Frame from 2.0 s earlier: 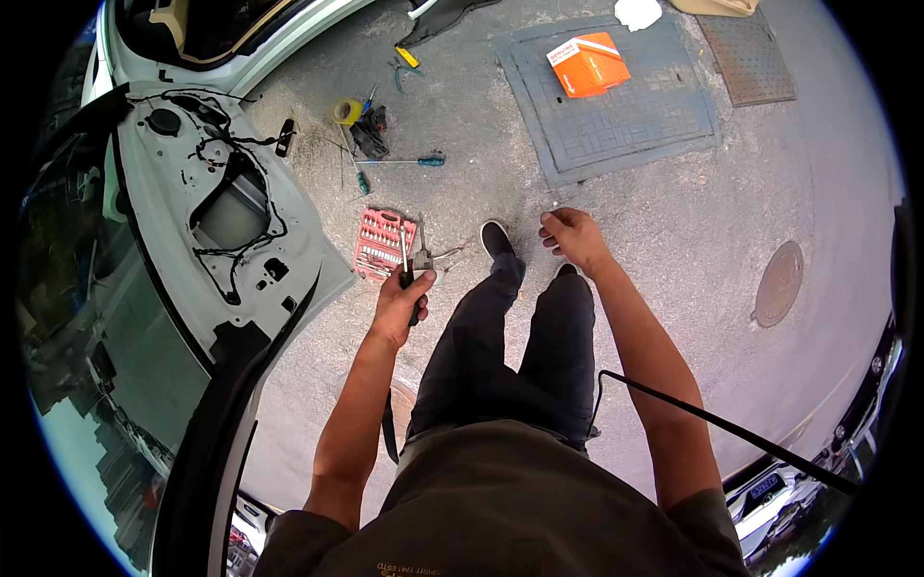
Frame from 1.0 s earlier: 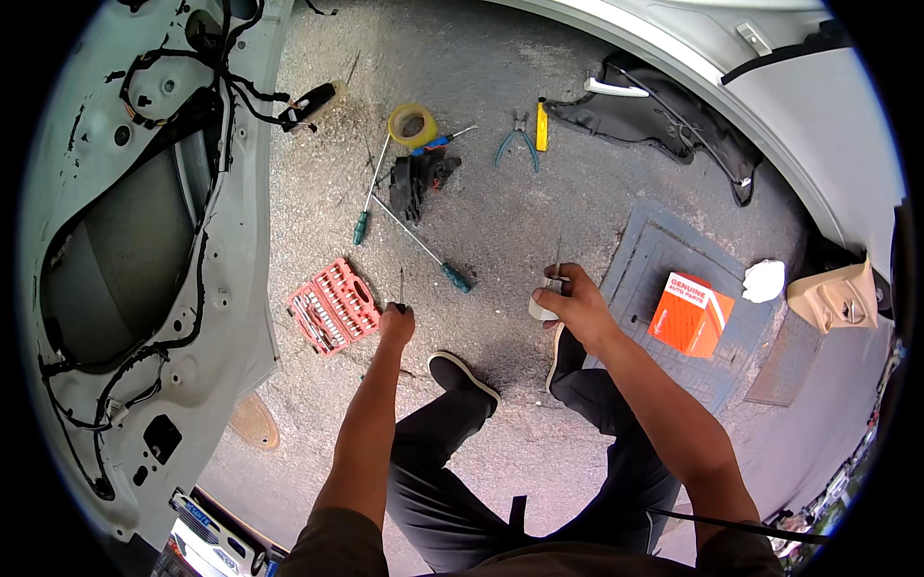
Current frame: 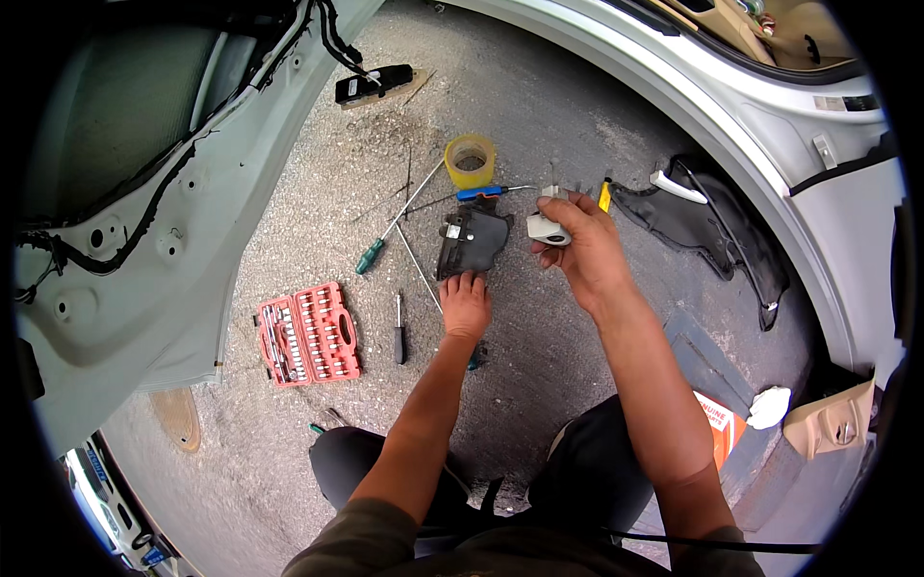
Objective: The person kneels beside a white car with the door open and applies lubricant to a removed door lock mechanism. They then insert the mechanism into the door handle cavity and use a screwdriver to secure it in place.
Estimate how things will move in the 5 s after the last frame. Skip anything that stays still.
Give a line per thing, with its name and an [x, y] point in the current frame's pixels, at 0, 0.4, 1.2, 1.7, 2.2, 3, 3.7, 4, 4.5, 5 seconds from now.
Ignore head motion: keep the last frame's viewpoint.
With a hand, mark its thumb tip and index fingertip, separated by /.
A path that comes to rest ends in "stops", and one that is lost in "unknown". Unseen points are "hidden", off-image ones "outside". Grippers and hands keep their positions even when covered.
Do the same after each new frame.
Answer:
black door latch mechanism: [472, 239] [456, 235] [398, 218] [398, 215] [408, 213] [499, 147] [458, 147] [431, 143] [437, 140] [429, 155]
white-capped lock cylinder with rod: [549, 222] [575, 230] [576, 235] [551, 246] [523, 257] [599, 186] [585, 212] [550, 236] [530, 233] [519, 236]
left hand: [485, 290]/[480, 274] [439, 223]/[411, 225] [399, 193]/[454, 170] [405, 191]/[447, 171] [392, 192]/[423, 169] [459, 167]/[493, 143] [400, 171]/[429, 133] [375, 174]/[401, 132] [388, 167]/[414, 134] [394, 186]/[405, 145]
right hand: [546, 199]/[547, 196] [566, 229]/[576, 209] [572, 217]/[569, 197] [533, 265]/[550, 219] [502, 272]/[521, 230] [630, 170]/[595, 173] [588, 199]/[592, 175] [544, 224]/[549, 198] [526, 228]/[533, 196] [503, 246]/[519, 212]

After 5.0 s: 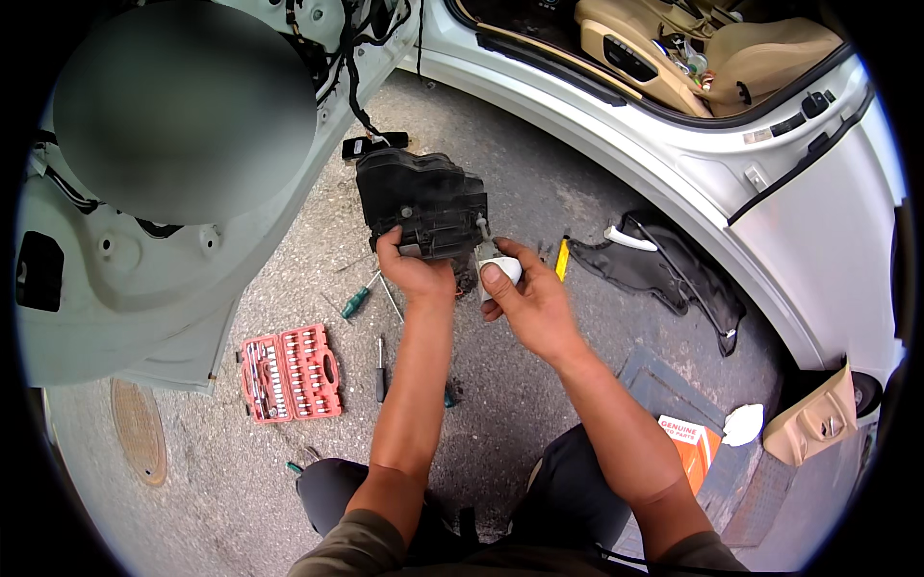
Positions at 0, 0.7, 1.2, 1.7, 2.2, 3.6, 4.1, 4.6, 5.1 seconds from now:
black door latch mechanism: [423, 205] [419, 208] [414, 207] [410, 207] stops
left hand: [394, 227]/[403, 197] [388, 231]/[398, 199] [386, 233]/[395, 202] [385, 232]/[388, 201] stops
right hand: [483, 269]/[493, 251] [517, 245]/[485, 249] [533, 249]/[481, 265] [528, 244]/[477, 262] [503, 244]/[471, 263] [467, 269]/[496, 251] [510, 243]/[489, 267] [516, 249]/[465, 274] [484, 259]/[495, 255]

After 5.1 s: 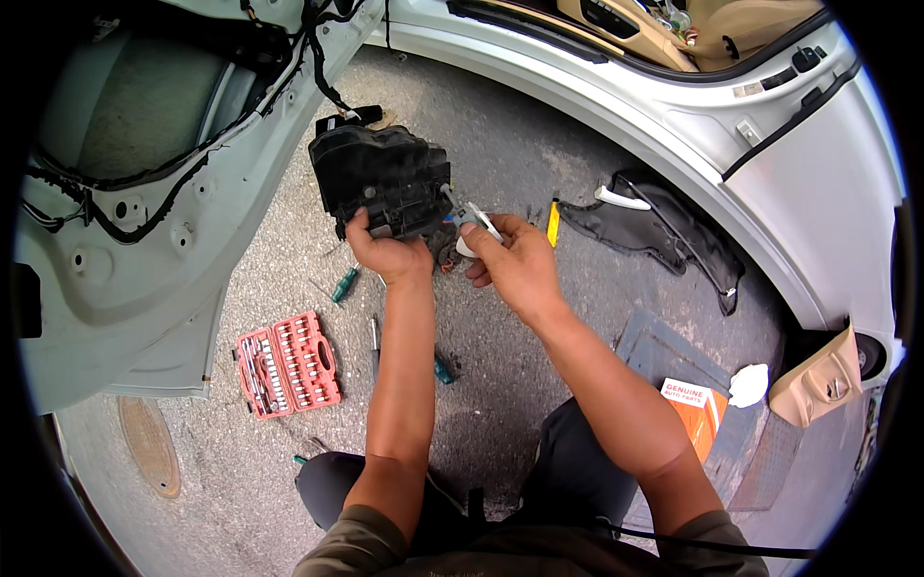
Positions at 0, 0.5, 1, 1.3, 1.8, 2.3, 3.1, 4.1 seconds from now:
black door latch mechanism: [381, 180] [380, 182] [376, 182] [377, 183] [379, 184] [381, 182] [382, 183] [409, 168]
white-capped lock cylinder with rod: [475, 228] [479, 225] [475, 220] [476, 224] [475, 216] [480, 219] [472, 223] [493, 218]
left hand: [357, 211]/[361, 177] [357, 211]/[361, 178] [354, 210]/[356, 179] [354, 208]/[358, 180] [353, 207]/[360, 176] [357, 205]/[361, 177] [356, 207]/[360, 177] [369, 180]/[381, 159]
right hand: [467, 227]/[480, 223] [460, 237]/[478, 222] [464, 239]/[478, 198] [461, 231]/[491, 192] [460, 226]/[492, 195] [516, 198]/[468, 230] [493, 202]/[464, 231] [512, 191]/[486, 230]

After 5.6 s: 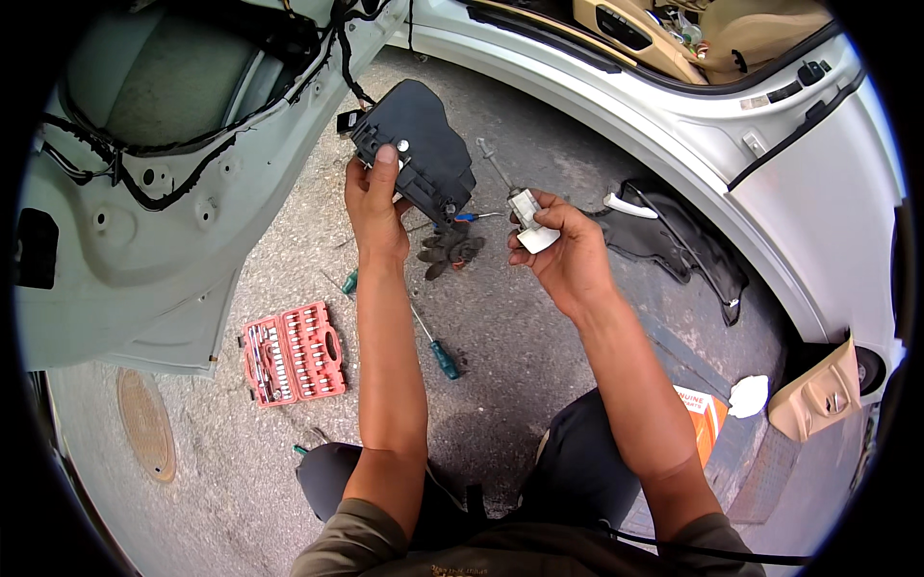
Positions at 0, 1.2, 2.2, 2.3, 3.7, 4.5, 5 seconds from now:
black door latch mechanism: [414, 150] [412, 163] [397, 161] [399, 163] [429, 191] [437, 184] [437, 179]
white-capped lock cylinder with rod: [530, 218] [559, 191] [491, 249] [492, 250] [475, 277] [473, 264] [480, 263]
left hand: [386, 147]/[381, 141] [331, 171]/[386, 121] [351, 139]/[377, 131] [355, 138]/[378, 135] [398, 133]/[428, 151] [412, 137]/[421, 150] [412, 136]/[414, 150]
right hand: [542, 200]/[521, 192] [590, 181]/[559, 161] [477, 280]/[483, 213] [477, 280]/[483, 213] [474, 300]/[457, 258] [456, 297]/[464, 230] [449, 284]/[487, 216]

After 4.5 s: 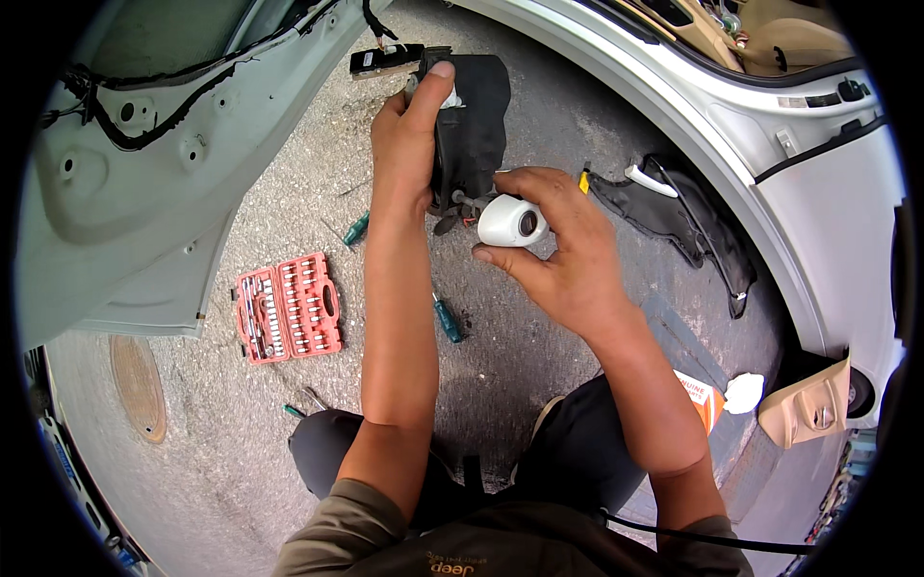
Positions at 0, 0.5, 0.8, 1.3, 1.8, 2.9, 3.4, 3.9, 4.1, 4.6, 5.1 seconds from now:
black door latch mechanism: [466, 128] [466, 123] [451, 123] [455, 127] [434, 102] [420, 88] [398, 86] [412, 85] [410, 87] [405, 87] [416, 88]
white-capped lock cylinder with rod: [507, 221] [513, 221] [507, 210] [504, 223] [513, 197] [516, 205] [506, 203] [498, 200] [501, 202] [500, 207] [511, 202]
left hand: [445, 72]/[449, 91] [445, 72]/[442, 90] [424, 70]/[428, 86] [428, 74]/[432, 87] [410, 73]/[408, 82] [372, 88]/[383, 59] [359, 101]/[361, 58] [378, 93]/[370, 58] [375, 95]/[370, 59] [369, 96]/[367, 59] [389, 95]/[377, 62]
right hand: [483, 258]/[501, 181] [475, 241]/[526, 169] [488, 243]/[518, 166] [526, 241]/[496, 180] [494, 221]/[510, 188] [513, 192]/[514, 199] [503, 195]/[488, 204] [513, 230]/[508, 170] [494, 231]/[522, 167] [528, 171]/[496, 207] [493, 217]/[510, 180]

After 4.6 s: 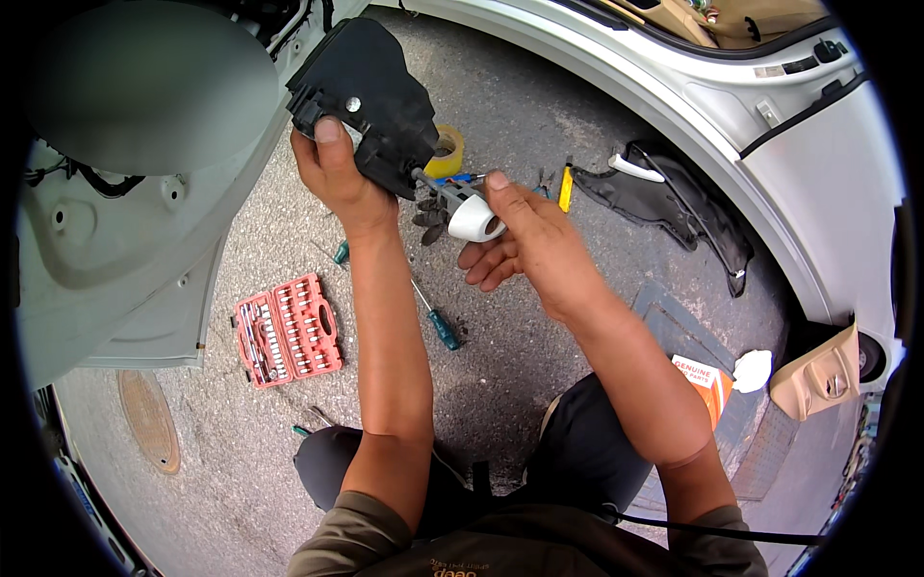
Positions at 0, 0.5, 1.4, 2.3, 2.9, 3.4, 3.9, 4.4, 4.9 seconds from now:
black door latch mechanism: [364, 107] [376, 106] [373, 107] [299, 129] [340, 114] [349, 111] [357, 112] [367, 108] [379, 109]
white-capped lock cylinder with rod: [471, 213] [483, 207] [481, 209] [524, 192] [494, 209] [478, 211] [475, 217] [487, 218] [474, 231]
left hand: [327, 121]/[327, 83] [347, 117]/[337, 85] [335, 122]/[334, 84] [240, 148]/[261, 107] [265, 133]/[296, 89] [285, 123]/[316, 75] [295, 122]/[325, 74] [309, 127]/[330, 75] [333, 124]/[347, 77]
right hand: [493, 175]/[469, 214] [465, 225]/[480, 186] [494, 185]/[474, 201] [519, 201]/[514, 178] [463, 236]/[481, 190] [444, 242]/[468, 194] [441, 244]/[470, 199] [454, 230]/[492, 204] [453, 247]/[489, 205]

